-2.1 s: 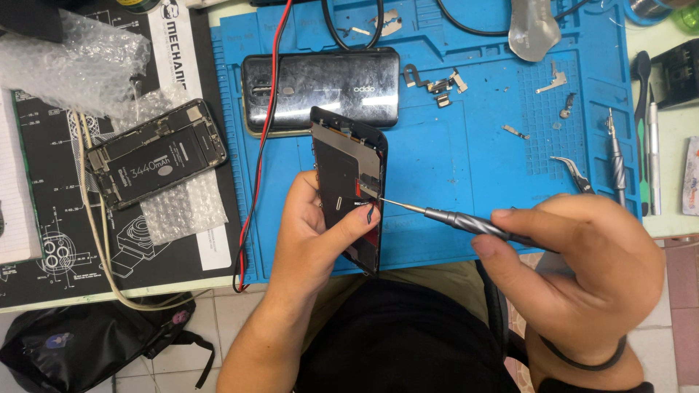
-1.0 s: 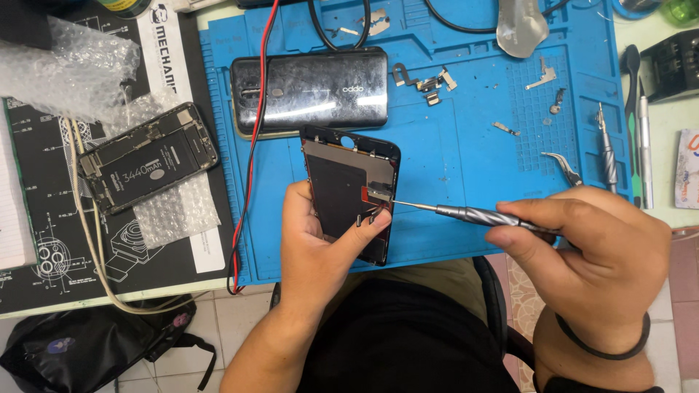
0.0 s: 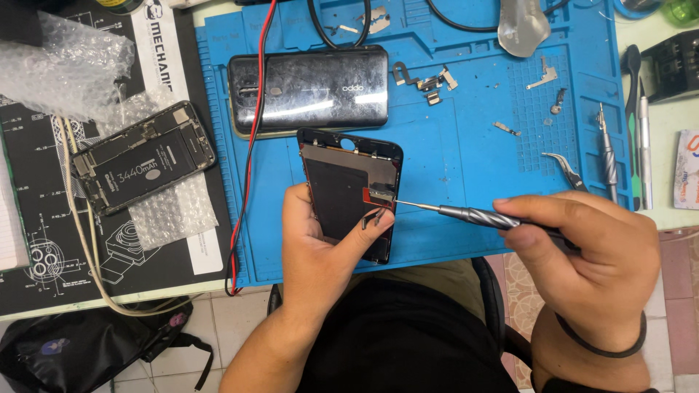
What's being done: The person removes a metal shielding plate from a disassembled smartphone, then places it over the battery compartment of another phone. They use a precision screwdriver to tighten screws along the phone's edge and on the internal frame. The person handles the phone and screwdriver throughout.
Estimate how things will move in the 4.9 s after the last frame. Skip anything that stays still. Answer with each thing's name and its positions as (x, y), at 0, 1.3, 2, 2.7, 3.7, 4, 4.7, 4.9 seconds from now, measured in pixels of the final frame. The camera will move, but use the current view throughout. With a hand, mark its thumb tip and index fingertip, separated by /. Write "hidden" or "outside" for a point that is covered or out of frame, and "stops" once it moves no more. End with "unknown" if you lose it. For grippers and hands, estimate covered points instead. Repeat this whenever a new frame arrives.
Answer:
black phone screen assembly with metal shield plate: (349, 195) (357, 197) (353, 197) (327, 206) (364, 210) stops
precision screwdriver with green cap: (491, 219) (499, 217) (494, 219) (496, 140) (460, 230) (459, 231) (457, 236) (456, 236)
left hand: (385, 215)/(343, 189) (391, 216)/(347, 190) (386, 220)/(345, 192) (345, 233)/(325, 198) (384, 254)/(384, 226) (386, 249)/(383, 230) (385, 253)/(382, 236) (386, 253)/(382, 238)
right hand: (500, 233)/(515, 200) (506, 218)/(522, 203) (495, 231)/(516, 202) (486, 144)/(505, 137) (481, 224)/(476, 225) (477, 228)/(474, 229) (472, 234)/(472, 232) (471, 234)/(471, 232)

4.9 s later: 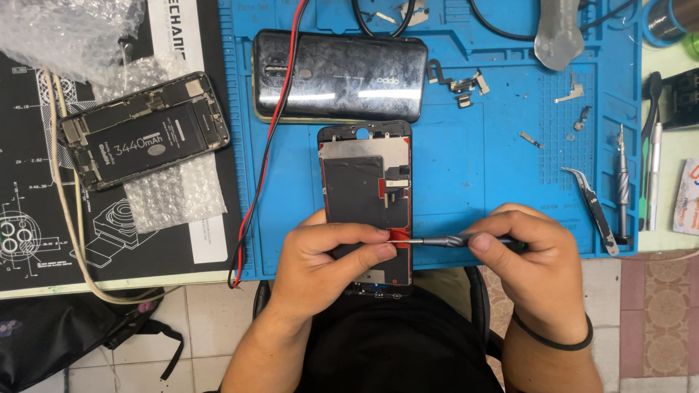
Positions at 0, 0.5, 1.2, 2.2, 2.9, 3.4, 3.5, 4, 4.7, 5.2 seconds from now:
black phone screen assembly with metal shield plate: (366, 210) (370, 211) (339, 197) (345, 198) (341, 193) (296, 192) (296, 194) (278, 196) (265, 194) (291, 194)
precision screwdriver with green cap: (457, 241) (458, 240) (481, 275) (491, 267) (495, 261) outside outside (686, 187) stops
left hand: (389, 253)/(387, 238) (391, 256)/(389, 236) (370, 258)/(335, 199) (381, 257)/(351, 207) (380, 252)/(350, 207) (331, 252)/(295, 209) (332, 251)/(297, 210) (311, 236)/(229, 180) (300, 231)/(232, 191) (326, 237)/(265, 190)
right hand: (471, 240)/(471, 238) (468, 246)/(470, 231) (496, 285)/(520, 252) (506, 292)/(515, 249) (493, 274)/(503, 239) (678, 235)/(675, 223) outside (642, 207)/(661, 189) (388, 248)/(382, 237) (520, 47)/(510, 40)

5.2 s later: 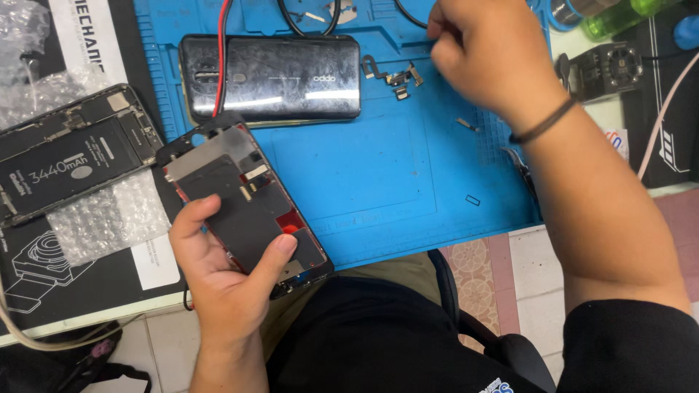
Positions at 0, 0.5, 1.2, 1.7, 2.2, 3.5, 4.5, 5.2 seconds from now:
black phone screen assembly with metal shield plate: (246, 204) (320, 222) (339, 210) (336, 216) (332, 211) (348, 222) (370, 223) (374, 228)
small home button with flex cable: (508, 100) (508, 100) (508, 100) (508, 100) (497, 101) (535, 80) (436, 214) (445, 217)
left hand: (289, 243)/(217, 203) (341, 269)/(269, 176) (315, 270)/(276, 181) (338, 266)/(343, 172) (336, 260)/(310, 151) (349, 271)/(319, 180) (373, 274)/(341, 178) (374, 281)/(337, 178)
right hand: (450, 39)/(440, 34) (412, 110)/(402, 80) (402, 205)/(391, 155) (383, 224)/(382, 169) (493, 104)/(507, 98) (528, 89)/(541, 80) (437, 221)/(443, 202) (433, 228)/(451, 198)

